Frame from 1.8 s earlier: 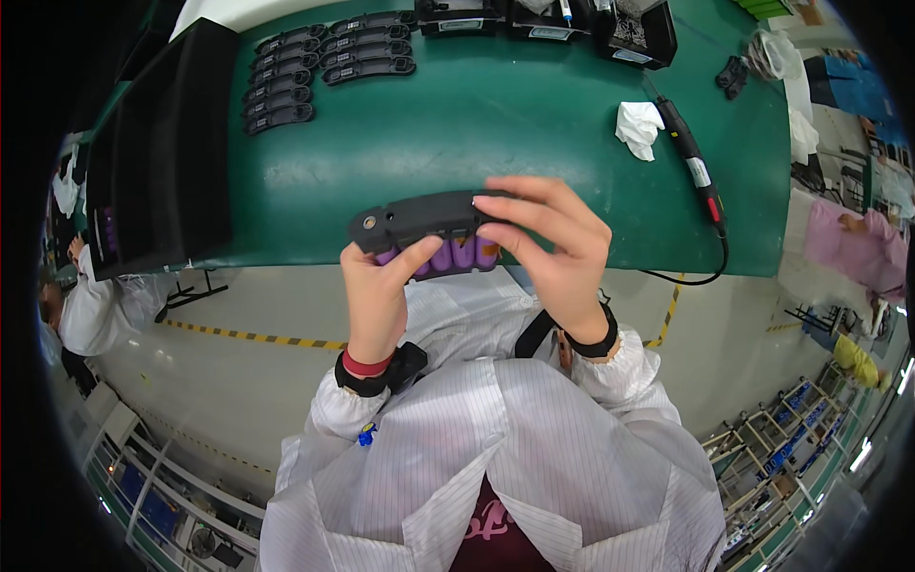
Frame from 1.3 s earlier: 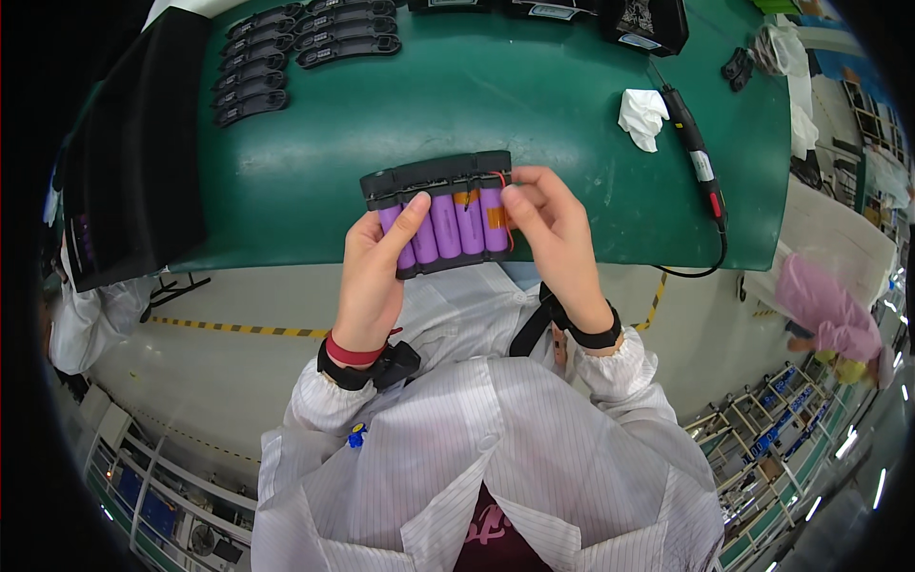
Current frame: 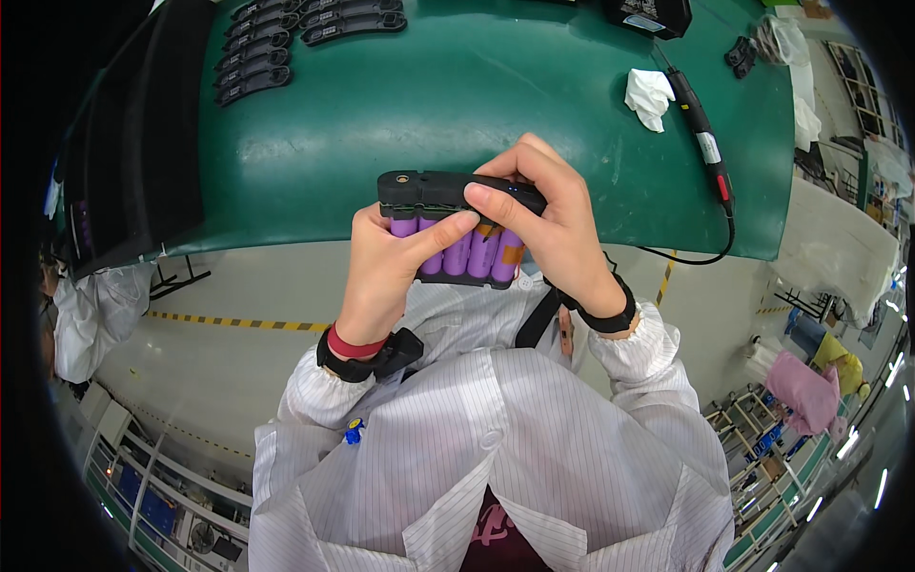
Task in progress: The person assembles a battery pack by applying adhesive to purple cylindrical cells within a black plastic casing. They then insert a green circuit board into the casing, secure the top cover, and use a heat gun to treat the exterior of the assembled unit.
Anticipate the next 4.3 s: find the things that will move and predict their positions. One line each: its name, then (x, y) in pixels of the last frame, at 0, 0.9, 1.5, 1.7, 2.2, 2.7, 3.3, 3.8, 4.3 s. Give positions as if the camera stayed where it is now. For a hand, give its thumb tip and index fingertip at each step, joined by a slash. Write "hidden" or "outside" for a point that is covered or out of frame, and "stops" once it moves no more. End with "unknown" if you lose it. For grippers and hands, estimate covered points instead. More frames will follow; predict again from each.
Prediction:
battery pack with purple cells: (457, 227) (442, 230) (441, 231) (458, 243) (464, 251) (464, 248) (462, 158) (451, 160) (459, 157)
left hand: (466, 219)/(464, 202) (449, 211)/(447, 201) (448, 214)/(446, 204) (472, 232)/(464, 219) (484, 250)/(471, 235) (479, 235)/(469, 226) (438, 146)/(432, 136) (425, 148)/(398, 166) (429, 155)/(400, 144)
right hand: (470, 197)/(490, 186) (493, 197)/(522, 195) (496, 187)/(511, 181) (464, 211)/(477, 192) (456, 232)/(481, 205) (462, 218)/(476, 192) (511, 117)/(511, 95) outside (664, 12)/(669, 4)

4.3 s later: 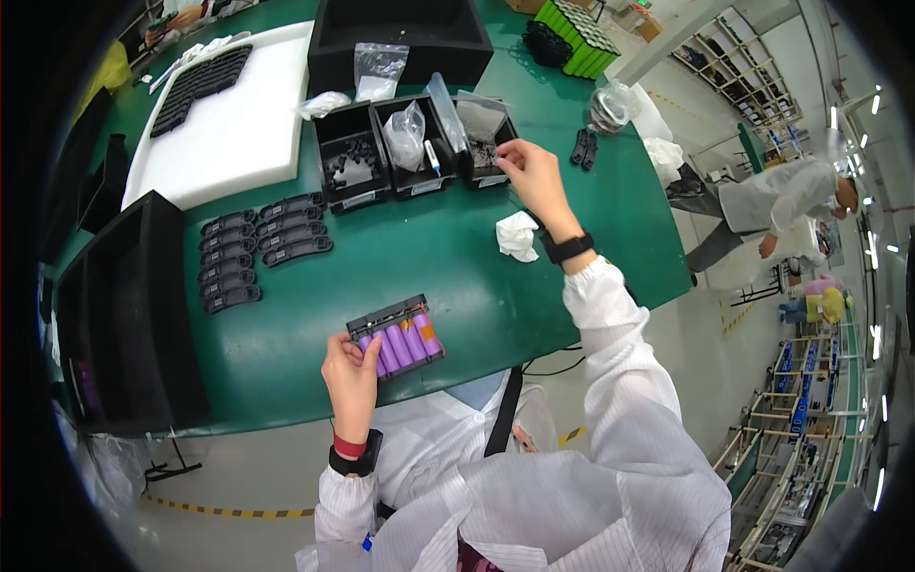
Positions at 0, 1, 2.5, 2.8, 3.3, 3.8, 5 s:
white adhesive tube: hidden hidden (68, 286) (68, 286) (68, 286) (65, 289) (855, 490)
left hand: (375, 341)/(352, 337) (294, 362)/(265, 346) (135, 424)/(147, 418) (141, 428)/(143, 428) (130, 425)/(136, 428) (123, 429)/(127, 430) (220, 406)/(230, 409)
right hand: (502, 162)/(504, 153) (484, 318)/(477, 284) unknown

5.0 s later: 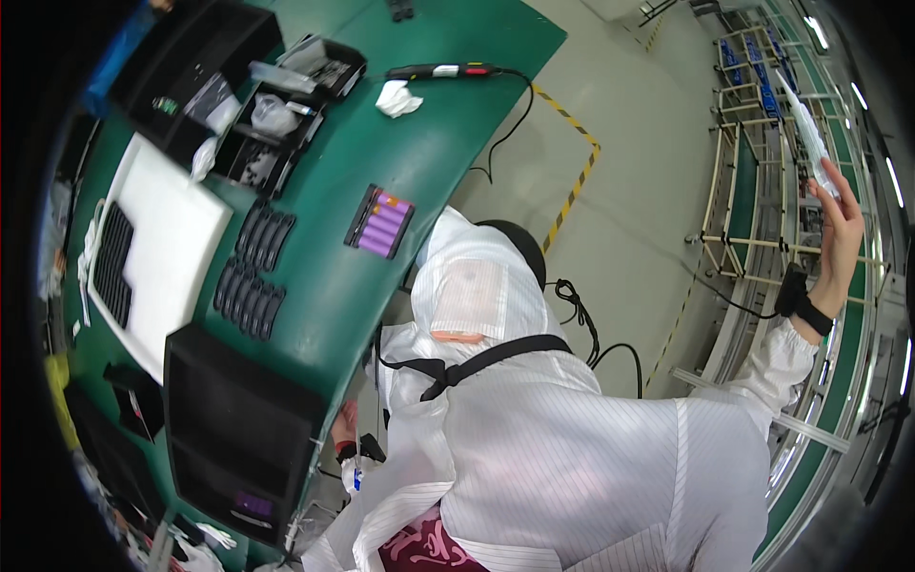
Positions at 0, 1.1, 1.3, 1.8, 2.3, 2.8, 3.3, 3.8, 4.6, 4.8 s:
white adhesive tube: (811, 139) (494, 205) (480, 209) (429, 200) (439, 162) (439, 175) (431, 171) (445, 97) (412, 100) (401, 108)
crumpled white tissue: (397, 99) (397, 99) (397, 99) (397, 99) (397, 99) (397, 99) (397, 99) (397, 99) (390, 126) (381, 135)
left hand: (336, 404)/(343, 399) (497, 225)/(473, 208) (474, 219)/(461, 207) (423, 241)/(415, 228) (404, 266)/(378, 269) (430, 224)/(365, 237) (427, 226)/(367, 244) (333, 260)/(316, 252) (431, 186)/(420, 172) (432, 191)/(422, 176)
right hand: (817, 188)/(820, 163) (521, 188)/(504, 174) (505, 190)/(485, 181) (443, 172)/(426, 190) (441, 150)/(423, 157) (433, 192)/(427, 173) (426, 168)/(427, 164) (444, 88)/(433, 96) (404, 95)/(398, 97) (388, 107)/(386, 108)

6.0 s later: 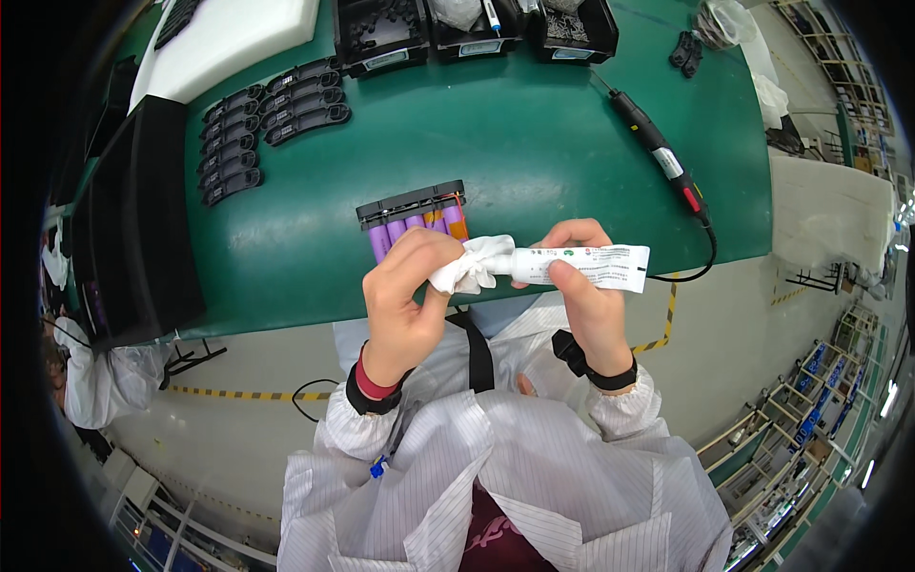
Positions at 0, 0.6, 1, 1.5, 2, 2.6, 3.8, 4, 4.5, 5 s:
white adhesive tube: (572, 266) (579, 268) (574, 277) (569, 277) (566, 279) (551, 294) (538, 249) (529, 244) (521, 258) (515, 261)
crumpled white tissue: (473, 265) (474, 264) (487, 276) (476, 280) (471, 309) (468, 303) (398, 100) stops
left hand: (459, 269)/(458, 256) (452, 272)/(457, 246) (469, 290)/(468, 256) (441, 294)/(461, 265) (445, 309)/(460, 292) (448, 306)/(449, 300) (425, 294)/(348, 215) (440, 295)/(363, 219) (439, 287)/(375, 221) (438, 286)/(379, 222)
right hand: (549, 268)/(549, 244) (602, 267)/(577, 242) (588, 273)/(562, 253) (569, 270)/(555, 255) (564, 271)/(543, 264) (540, 287)/(527, 276) (506, 252)/(525, 227) (495, 253)/(516, 225) (491, 265)/(515, 244) (491, 269)/(509, 248)

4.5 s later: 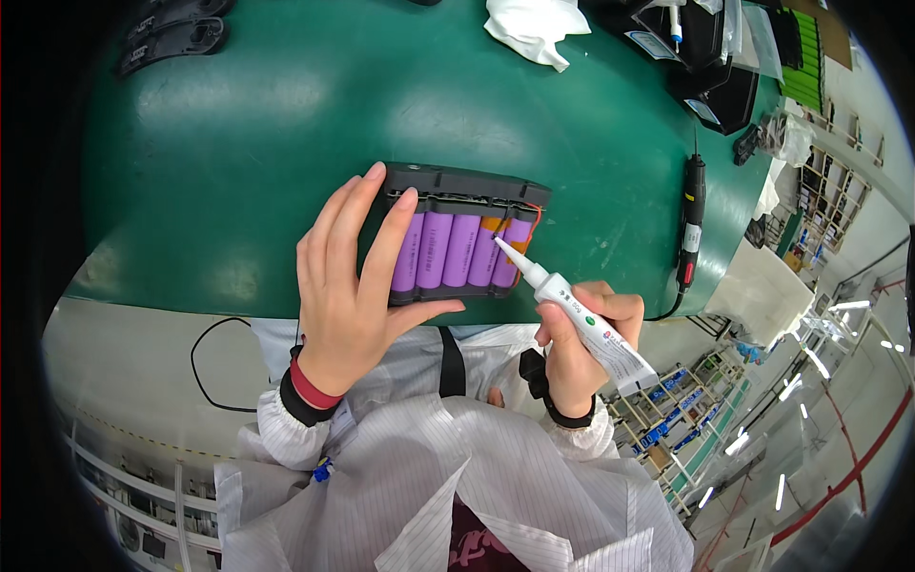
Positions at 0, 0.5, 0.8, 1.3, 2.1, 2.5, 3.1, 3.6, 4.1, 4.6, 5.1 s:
white adhesive tube: (583, 319) (580, 324) (576, 326) (572, 328) (571, 328) (568, 328) (568, 329) (566, 328) (571, 324) (564, 330) (561, 331)
right hand: (539, 307)/(580, 298) (537, 312)/(578, 306) (537, 313)/(577, 309) (533, 312)/(572, 312) (529, 317)/(574, 311) (527, 316)/(568, 311) (525, 317)/(568, 308) (519, 316)/(567, 306) (528, 313)/(572, 308) (523, 321)/(569, 311) (520, 323)/(565, 314)

